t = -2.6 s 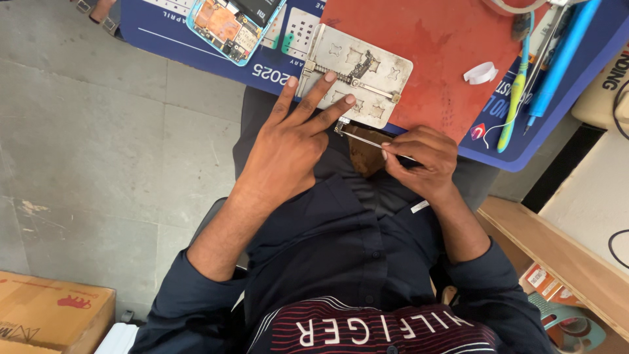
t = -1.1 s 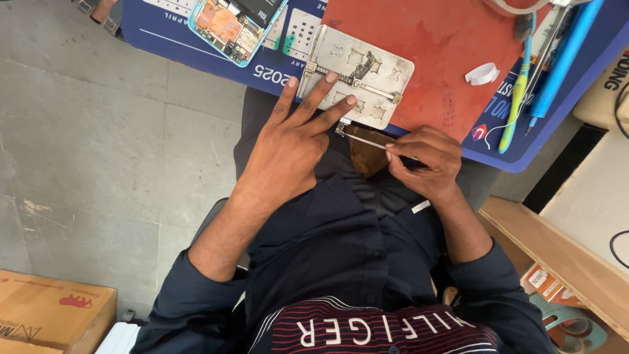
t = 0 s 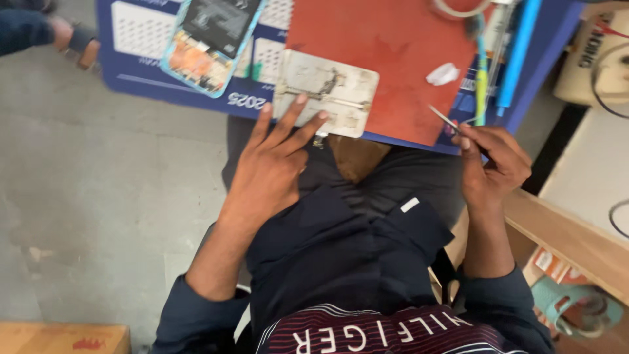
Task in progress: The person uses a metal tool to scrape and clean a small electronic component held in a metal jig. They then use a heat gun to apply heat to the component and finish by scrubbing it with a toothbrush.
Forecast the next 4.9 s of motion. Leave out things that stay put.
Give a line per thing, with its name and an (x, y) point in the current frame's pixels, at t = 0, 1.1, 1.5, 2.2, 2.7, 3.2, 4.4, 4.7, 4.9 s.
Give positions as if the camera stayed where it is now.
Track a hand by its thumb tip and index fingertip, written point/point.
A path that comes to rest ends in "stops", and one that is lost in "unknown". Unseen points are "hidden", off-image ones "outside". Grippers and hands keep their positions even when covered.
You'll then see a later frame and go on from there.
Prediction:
metal tweezers: (455, 128) (442, 141) (451, 138) (473, 151) (438, 142) (450, 169) (392, 217) stops
left hand: (296, 165)/(294, 173) (305, 164)/(299, 175) (307, 165)/(305, 176) (303, 173)/(306, 176) (308, 175)/(309, 180) (333, 178)/(328, 182) (355, 188)/(363, 181) (358, 192)/(365, 181) (361, 194)/(367, 182)
right hand: (463, 134)/(463, 127) (451, 165)/(448, 143) (463, 168)/(460, 139) (484, 165)/(467, 136) (431, 162)/(435, 145) (447, 179)/(446, 156) (394, 217)/(375, 210) (392, 215)/(374, 206) (390, 215)/(374, 203)

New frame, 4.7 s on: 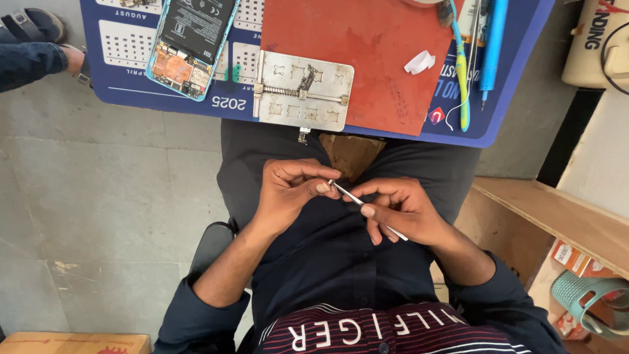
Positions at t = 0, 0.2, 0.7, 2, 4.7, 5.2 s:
metal tweezers: (366, 207) (366, 208) (362, 202) (363, 192) (401, 123) (401, 124)
tiny metal connector component: (331, 182) (333, 183) (333, 181) (336, 174) (386, 102) (386, 98)
black heat gun: hidden hidden hidden hidden outside (96, 208)
left hand: (331, 184)/(336, 173) (333, 186)/(338, 173) (333, 185)/(336, 172) (326, 179)/(332, 164) outside (126, 205)/(115, 186)
right hand: (367, 206)/(349, 198) (366, 207)/(350, 196) (368, 207)/(351, 195) (368, 195)/(354, 191) (405, 132)/(396, 120) (403, 128)/(393, 118)

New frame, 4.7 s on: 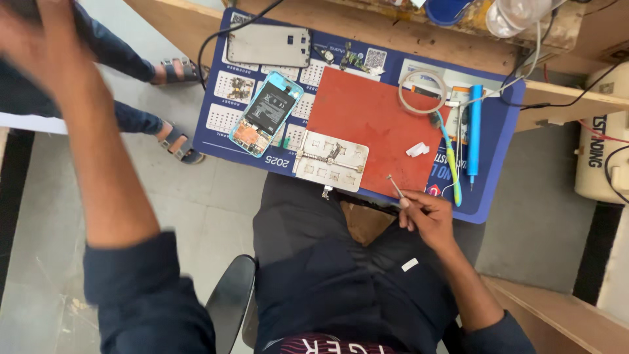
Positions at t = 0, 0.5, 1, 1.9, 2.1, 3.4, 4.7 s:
metal tweezers: (401, 195) (401, 195) (407, 194) (396, 197) (382, 198) (349, 205) (354, 206)
tiny metal connector component: (389, 177) (389, 174) (395, 171) (382, 180) (366, 188) (330, 194) (334, 192)
black heat gun: (77, 25) (167, 218) (263, 219) (328, 202) (325, 199) stops
left hand: (70, 28)/outside (187, 219)/(183, 206) (284, 215)/(274, 207) (335, 213)/(336, 192) (333, 209)/(333, 187) (326, 205)/(326, 184) (328, 206)/(326, 186)
right hand: (405, 202)/(397, 192) (403, 198)/(396, 190) (409, 196)/(400, 190) (398, 200)/(394, 201) (386, 202)/(382, 204) (360, 211)/(358, 211) (363, 210)/(361, 210)

